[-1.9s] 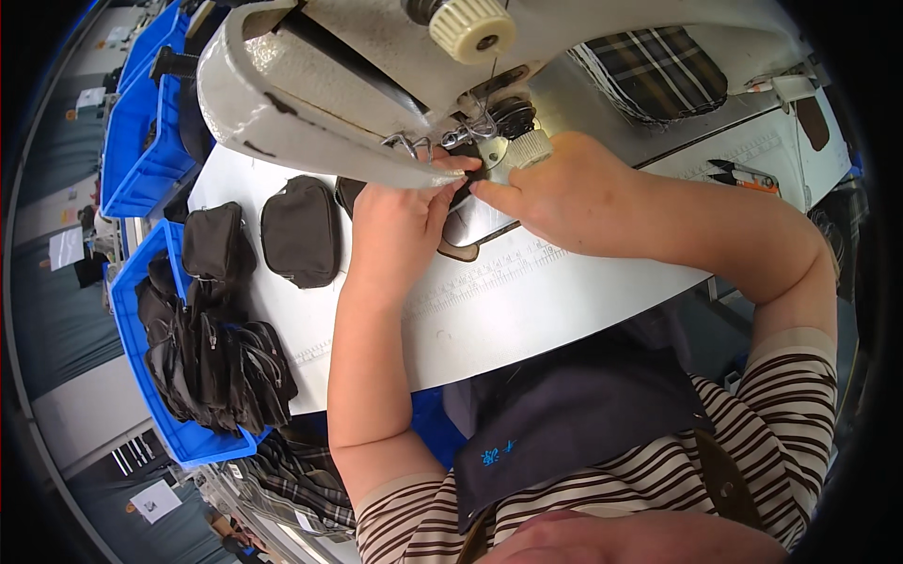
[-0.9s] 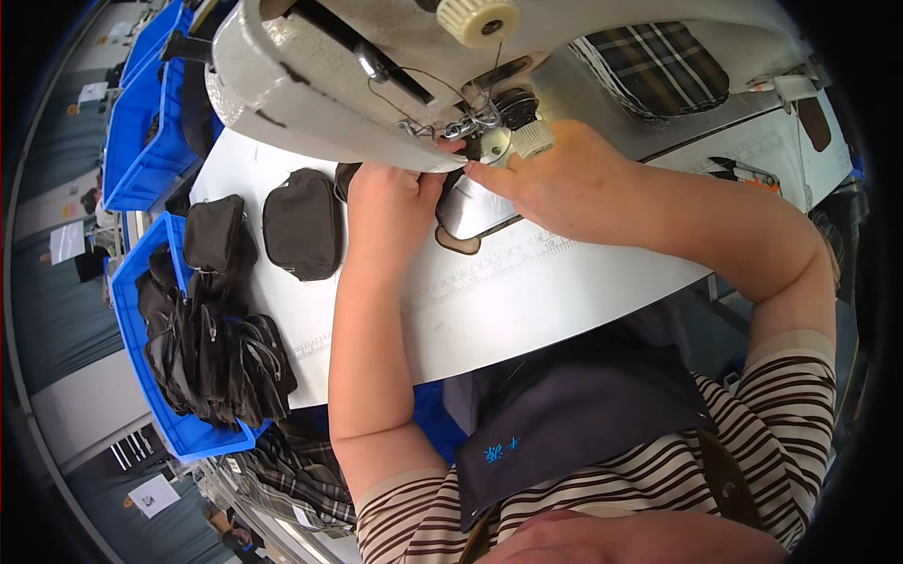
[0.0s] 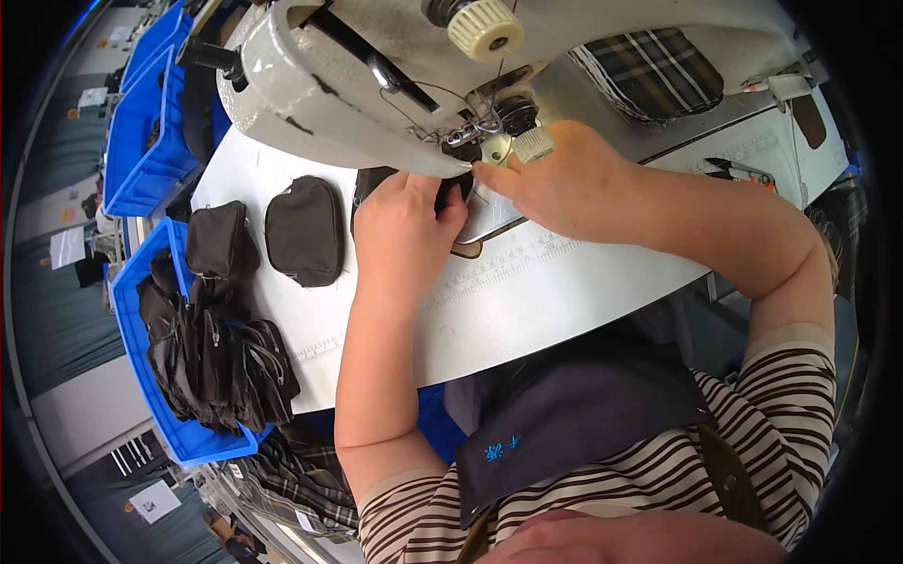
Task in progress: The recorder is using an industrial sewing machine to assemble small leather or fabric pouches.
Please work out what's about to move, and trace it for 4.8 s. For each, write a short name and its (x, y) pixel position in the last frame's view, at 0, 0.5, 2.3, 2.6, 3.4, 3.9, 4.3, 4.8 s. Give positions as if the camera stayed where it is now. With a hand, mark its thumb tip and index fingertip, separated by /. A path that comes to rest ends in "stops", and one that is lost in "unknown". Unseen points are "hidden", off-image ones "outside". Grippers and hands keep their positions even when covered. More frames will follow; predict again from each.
dark zippered pouch with plaid panel: (412, 197) (416, 202) (427, 207) (433, 208) (446, 209) stops
left hand: (449, 197)/(445, 172) (457, 185)/(466, 171) (468, 194)/(469, 153) (485, 242)/(468, 178) (495, 228)/(481, 185) (484, 243)/(479, 184) (474, 221)/(486, 188) (468, 222)/(484, 191)
right hand: (539, 192)/(494, 171) (530, 201)/(486, 186) (537, 189)/(512, 178) (538, 191)/(517, 179) (547, 196)/(540, 190) (547, 215)/(526, 202) (556, 255)/(525, 230) (566, 252)/(554, 235)

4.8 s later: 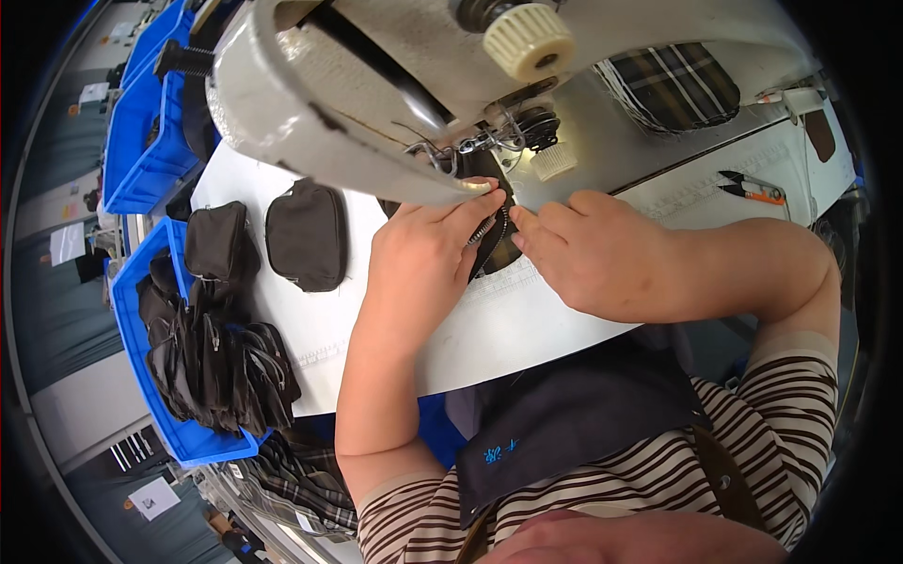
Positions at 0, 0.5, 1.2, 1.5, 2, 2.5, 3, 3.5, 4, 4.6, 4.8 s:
dark zippered pouch with plaid panel: (451, 216) (443, 204) (445, 197) (447, 198) (445, 201) (433, 188) (438, 196) (423, 185) (419, 184) (423, 190) (424, 191)
left hand: (476, 230)/(494, 199) (455, 204)/(469, 192) (476, 206)/(460, 198) (484, 207)/(485, 191) (490, 220)/(497, 201) (477, 192)/(482, 178) (482, 218)/(495, 192) (472, 195)/(484, 174) (468, 198)/(482, 173) stops
right hand: (575, 262)/(563, 245) (549, 233)/(528, 207) (549, 234)/(537, 219) (560, 251)/(556, 241) (567, 255)/(539, 226) (547, 227)/(516, 200) (552, 248)/(523, 222) (540, 225)/(533, 211) (540, 232)/(500, 209) (535, 234)/(507, 217) (536, 231)/(531, 217)

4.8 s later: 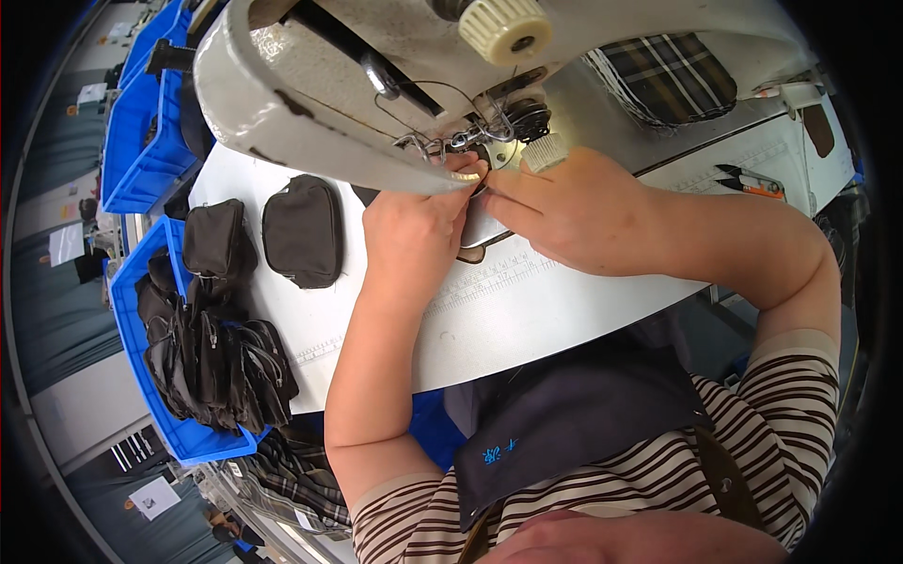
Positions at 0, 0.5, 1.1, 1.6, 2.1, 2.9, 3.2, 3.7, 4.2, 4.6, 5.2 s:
dark zippered pouch with plaid panel: (419, 186) (417, 182) (409, 184) (409, 184) (410, 189) (408, 197) (411, 198) (413, 204) (422, 203) (425, 204) (415, 198)
left hand: (460, 194)/(477, 170) (455, 193)/(477, 168) (462, 190)/(476, 169) (466, 193)/(474, 168) (468, 187)/(476, 166) (423, 187)/(429, 161) (450, 207)/(458, 172) (463, 211)/(464, 172) (469, 206)/(480, 177) (482, 206)/(493, 180) (473, 189)/(477, 168)
right hand: (532, 225)/(527, 211) (533, 232)/(515, 210) (542, 221)/(505, 203) (539, 227)/(507, 209) (533, 221)/(524, 209) (526, 229)/(491, 208) (523, 231)/(493, 211) (526, 240)/(503, 218) (531, 246)/(505, 224) (547, 245)/(523, 221) (533, 235)/(522, 218)

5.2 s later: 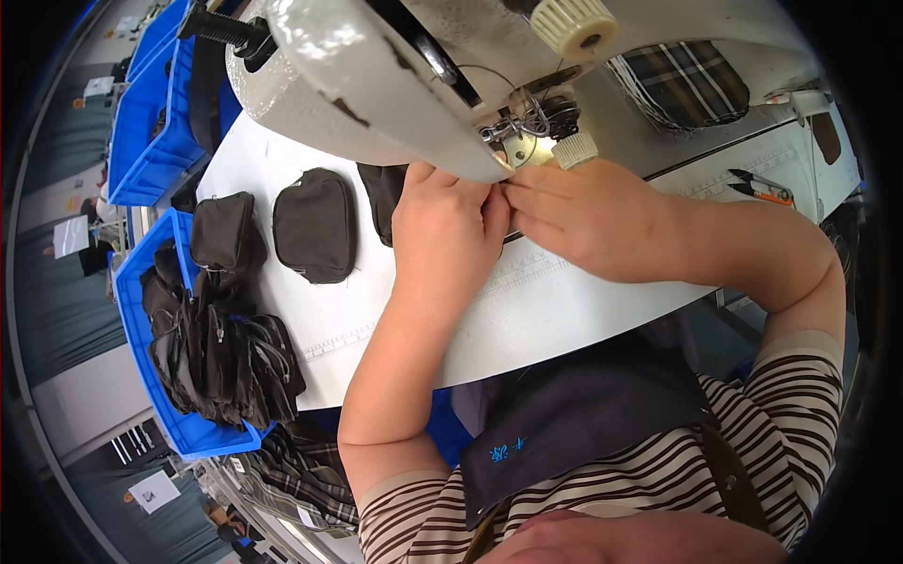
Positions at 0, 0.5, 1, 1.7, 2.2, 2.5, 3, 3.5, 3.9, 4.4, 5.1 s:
left hand: (490, 187)/(494, 166) (491, 207)/(497, 185) (509, 204)/(515, 187) (496, 203)/(488, 189) (475, 208)/(464, 177) (478, 196)/(471, 170) (479, 198)/(483, 173) (487, 198)/(482, 187) (479, 185)/(482, 167) (493, 203)/(502, 185) (487, 195)/(496, 168)
right hand: (548, 234)/(538, 217) (554, 246)/(547, 229) (568, 247)/(547, 224) (554, 227)/(545, 212) (552, 223)/(521, 203) (552, 235)/(518, 219) (555, 235)/(527, 221) (548, 232)/(519, 217) (550, 235)/(517, 212) (564, 245)/(535, 218) (559, 222)/(537, 203)

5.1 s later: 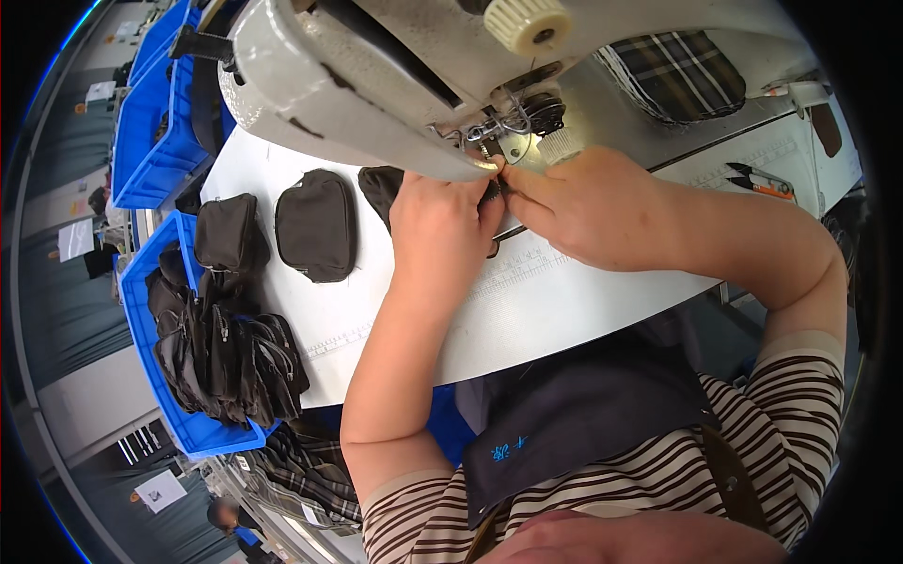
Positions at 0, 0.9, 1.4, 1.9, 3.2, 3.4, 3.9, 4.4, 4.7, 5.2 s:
left hand: (485, 193)/(493, 166) (489, 184)/(484, 170) (487, 177)/(480, 148) (467, 164)/(465, 155) (483, 179)/(468, 169) (476, 178)/(464, 159) (485, 166)/(473, 166) (475, 171)/(469, 164) (486, 173)/(472, 170) (483, 168)/(476, 165)
right hand: (557, 219)/(535, 201) (553, 215)/(537, 196) (547, 196)/(545, 189) (541, 209)/(535, 198) (545, 214)/(521, 194) (547, 214)/(526, 197) (549, 213)/(524, 190) (551, 196)/(526, 174) (545, 188)/(495, 163) (552, 191)/(545, 183)

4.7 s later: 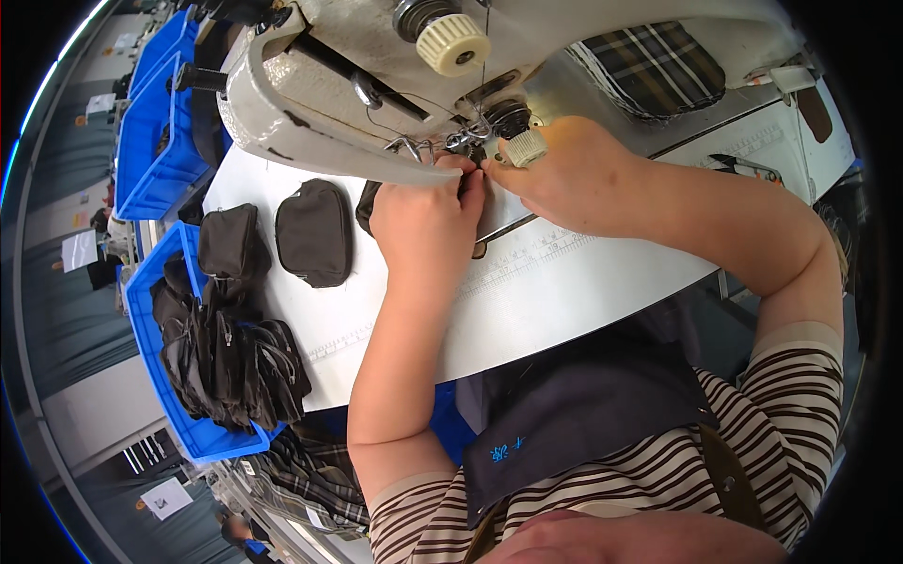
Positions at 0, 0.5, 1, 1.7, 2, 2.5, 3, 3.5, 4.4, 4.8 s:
dark zippered pouch with plaid panel: (418, 197) (420, 199) (416, 199) (429, 208) (441, 213) (439, 212) (440, 199) (452, 225) (456, 226) (459, 222)
left hand: (473, 178)/(459, 176) (470, 174)/(462, 171) (462, 187)/(476, 166) (471, 197)/(481, 169) (480, 195)/(482, 168) (472, 250)/(469, 198) (472, 235)/(461, 225) (421, 173)/(391, 166) (425, 174)/(416, 160) (430, 169)/(412, 146)
right hand: (530, 191)/(480, 169) (537, 192)/(530, 186) (534, 179)/(529, 173) (534, 176)/(527, 171) (539, 178)/(534, 173) (526, 236)/(525, 229) (517, 214)/(495, 189) (530, 217)/(510, 203) (527, 219)/(514, 202) (533, 211)/(511, 193)

